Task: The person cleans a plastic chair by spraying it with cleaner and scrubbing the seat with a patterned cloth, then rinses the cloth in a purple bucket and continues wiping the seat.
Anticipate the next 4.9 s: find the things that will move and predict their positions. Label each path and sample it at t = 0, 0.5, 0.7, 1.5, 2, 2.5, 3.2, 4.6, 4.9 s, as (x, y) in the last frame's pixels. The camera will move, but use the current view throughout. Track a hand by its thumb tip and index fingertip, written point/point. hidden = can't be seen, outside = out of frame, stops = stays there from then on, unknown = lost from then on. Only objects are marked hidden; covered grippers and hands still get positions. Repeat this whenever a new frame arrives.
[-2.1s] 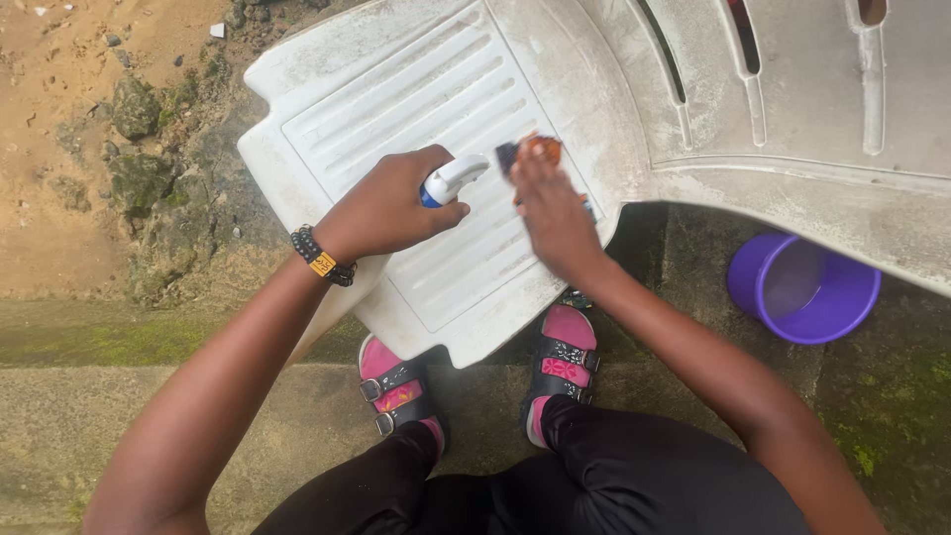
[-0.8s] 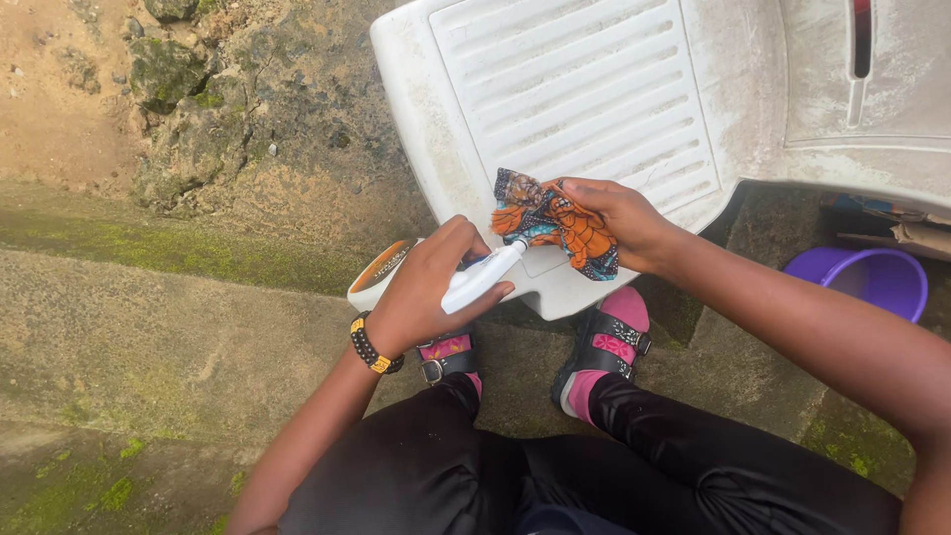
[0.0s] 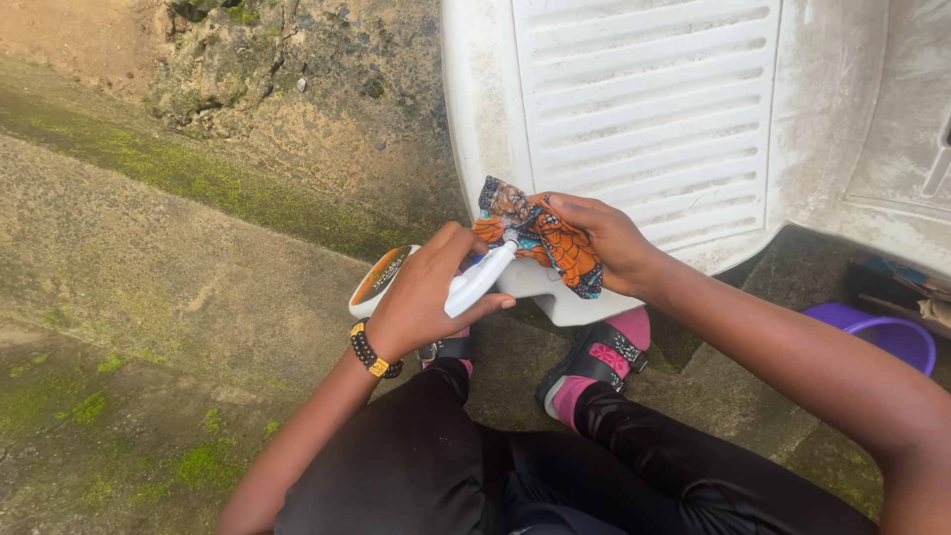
white spray bottle: (409, 282) (401, 288) (394, 297) (386, 301) (391, 298) (387, 295) (427, 276) (412, 246) (413, 248)
orange and blue patterned cloth: (542, 236) (545, 235) (543, 235) (544, 235) (544, 234) (543, 233) (516, 157) (546, 54) (536, 18)
left hand: (513, 307)/(479, 255) (519, 296)/(485, 253) (520, 294)/(480, 257) (523, 293)/(471, 251) (528, 300)/(473, 257) (521, 287)/(473, 251) (481, 255)/(456, 234) (451, 230)/(442, 209) (448, 231)/(442, 213)
right hand: (555, 197)/(519, 208) (556, 197)/(523, 208) (555, 197)/(523, 206) (554, 199)/(524, 206) (553, 198)/(523, 205) (553, 197)/(523, 203) (523, 213)/(502, 186) (530, 138)/(514, 81) (526, 91)/(508, 35)

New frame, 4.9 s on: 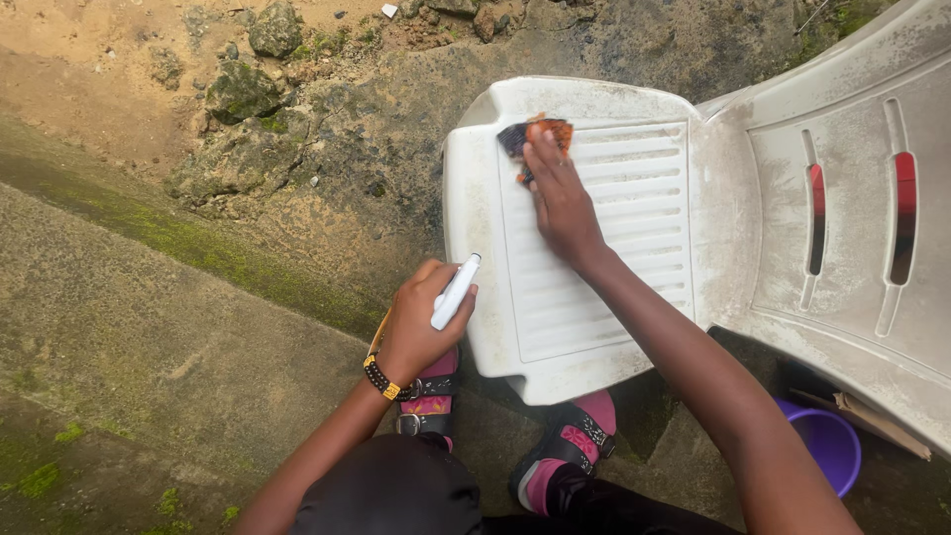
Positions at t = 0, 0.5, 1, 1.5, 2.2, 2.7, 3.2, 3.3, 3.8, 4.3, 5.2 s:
white spray bottle: (441, 305) (439, 302) (443, 309) (460, 317) (487, 349) (504, 291) (566, 267) (557, 260) (573, 259) (563, 264) (580, 270)
orange and blue patterned cloth: (536, 140) (485, 188) (473, 254) (569, 249) (547, 290) (656, 287) (671, 295) (674, 295) (682, 299) (685, 293) (688, 283)
left hand: (472, 291)/(465, 277) (471, 288)/(466, 271) (473, 295)/(467, 282) (492, 306)/(479, 292) (527, 354)/(507, 333) (623, 351)/(603, 298) (682, 348)/(666, 292) (678, 340)/(661, 286) (695, 344)/(688, 287) (691, 337)/(677, 279) (733, 327)/(706, 275)
right hand: (529, 188)/(516, 150) (503, 230)/(477, 203) (495, 297)/(469, 281) (578, 292)/(552, 270) (571, 322)/(543, 309) (687, 296)/(675, 276) (697, 306)/(676, 277) (701, 304)/(680, 275) (706, 299)/(690, 275) (712, 297)/(694, 271) (717, 286)/(702, 258)

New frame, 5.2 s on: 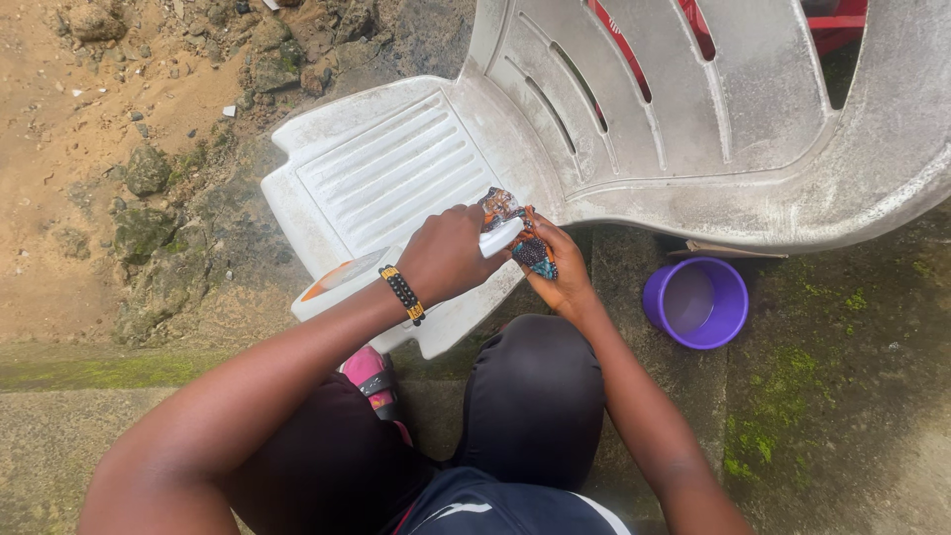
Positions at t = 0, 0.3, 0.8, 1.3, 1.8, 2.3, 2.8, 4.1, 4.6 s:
white spray bottle: (371, 275) (364, 274) (366, 272) (351, 268) (353, 275) (353, 275) (354, 213) (259, 239) (277, 273)
orange and blue patterned cloth: (522, 235) (522, 234) (524, 241) (524, 244) (525, 242) (519, 235) (465, 183) hidden (384, 149)
left hand: (510, 256)/(481, 229) (507, 263)/(471, 232) (509, 264)/(477, 230) (505, 262)/(467, 230) (509, 271)/(475, 233) (494, 264)/(475, 236) (382, 208)/(367, 193) (320, 174)/(299, 164) (350, 210)/(338, 185)
right hand: (540, 226)/(524, 211) (539, 225)/(523, 209) (534, 226)/(517, 215) (534, 230)/(520, 218) (534, 230)/(519, 218) (536, 224)/(522, 210) (483, 162)/(472, 162) (369, 224)/(368, 199) (384, 201)/(389, 179)

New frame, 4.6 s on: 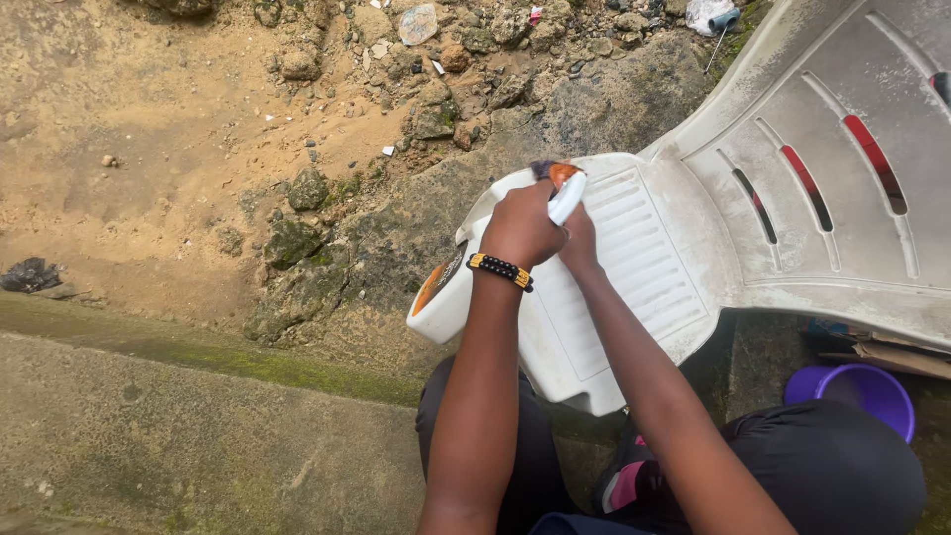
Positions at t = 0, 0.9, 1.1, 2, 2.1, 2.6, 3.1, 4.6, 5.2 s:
white spray bottle: (461, 279) (477, 282) (473, 276) (570, 198) (583, 195) (586, 186) (618, 198) (583, 279) (570, 279)
orange and blue patterned cloth: (554, 174) hidden hidden (674, 168) (603, 178) (671, 187) (617, 196) (660, 250) (655, 250)
left hand: (561, 233)/(550, 204) (557, 206)/(561, 186) (551, 203)/(558, 182) (607, 201)/(590, 173) (614, 199)/(598, 173) (615, 197)/(596, 163) (672, 188)/(648, 164) (690, 288)/(664, 253) (686, 290)/(650, 256)
right hand: (541, 224)/(547, 204) (535, 241)/(536, 231) (552, 250)/(538, 246) (647, 202)/(648, 164) (596, 217)/(587, 189) (635, 205)/(654, 184) (599, 230)/(592, 206) (684, 263)/(677, 236) (678, 262)/(671, 235)

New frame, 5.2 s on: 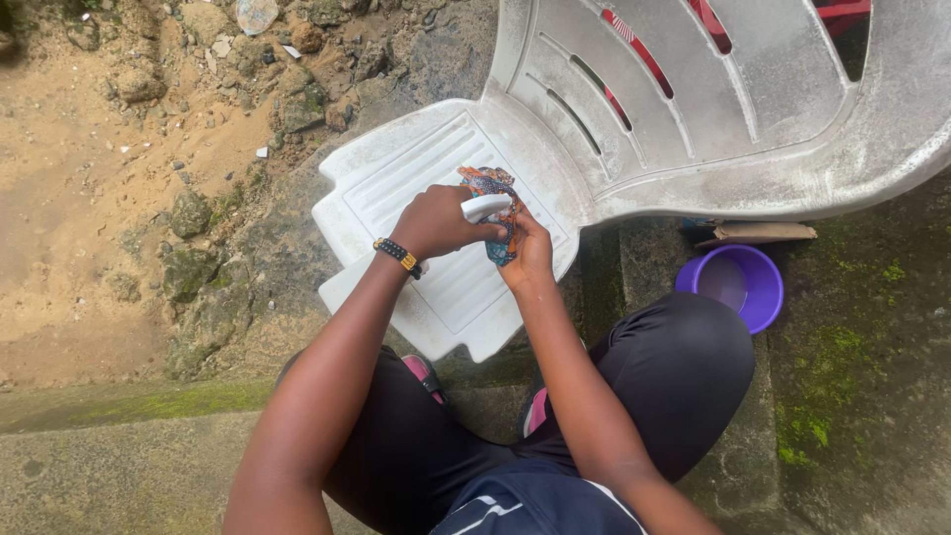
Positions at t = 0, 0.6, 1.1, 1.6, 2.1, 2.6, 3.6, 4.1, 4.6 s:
white spray bottle: (401, 260) (375, 273) (371, 276) (373, 280) (362, 269) (395, 238) (380, 290) (390, 309) (421, 286)
orange and blue patterned cloth: (495, 210) (498, 209) (496, 205) (495, 208) (506, 197) (445, 244) (547, 186) (495, 272) (480, 251)
left hand: (502, 239)/(472, 217) (496, 233)/(461, 218) (495, 237)/(465, 219) (498, 239)/(466, 223) (472, 224)/(449, 218) (475, 207)/(428, 188) (503, 240)/(467, 221) (494, 260)/(457, 238) (481, 258)/(453, 243)
right hand: (517, 214)/(505, 192) (520, 213)/(508, 193) (520, 210)/(509, 190) (517, 211)/(506, 191) (528, 201)/(518, 181) (464, 250)/(444, 236) (530, 214)/(532, 188) (527, 314)/(502, 292) (507, 280)/(486, 260)

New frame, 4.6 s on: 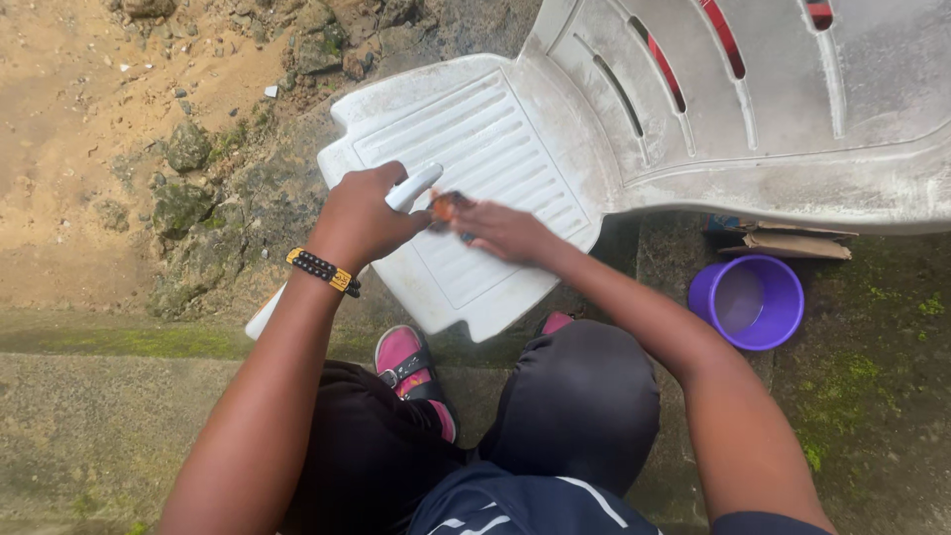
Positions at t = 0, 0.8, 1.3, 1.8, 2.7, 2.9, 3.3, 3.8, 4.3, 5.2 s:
white spray bottle: (357, 238) (410, 278) (474, 230) (451, 198) (306, 271) (279, 316) (284, 389) (288, 402) (307, 398) (281, 436)
orange and blue patterned cloth: (450, 211) (521, 219) (606, 152) (530, 134) (433, 199) (388, 223) (344, 307) (343, 306) (348, 337) (416, 261)
left hand: (428, 218)/(402, 196) (448, 263)/(436, 251) (513, 227)/(490, 223) (529, 182)/(510, 173) (335, 239)/(321, 239) (300, 283)/(294, 282) (290, 355)/(286, 358) (306, 375)/(288, 385) (326, 376)/(294, 387) (392, 270)/(374, 259)
right hand: (473, 246)/(455, 221) (555, 240)/(530, 222) (596, 192)/(594, 162) (520, 193)/(523, 150) (446, 161)/(432, 167) (388, 210)/(376, 201) (342, 309)/(319, 295) (333, 321)/(331, 312) (313, 324)/(348, 342) (422, 302)/(395, 286)

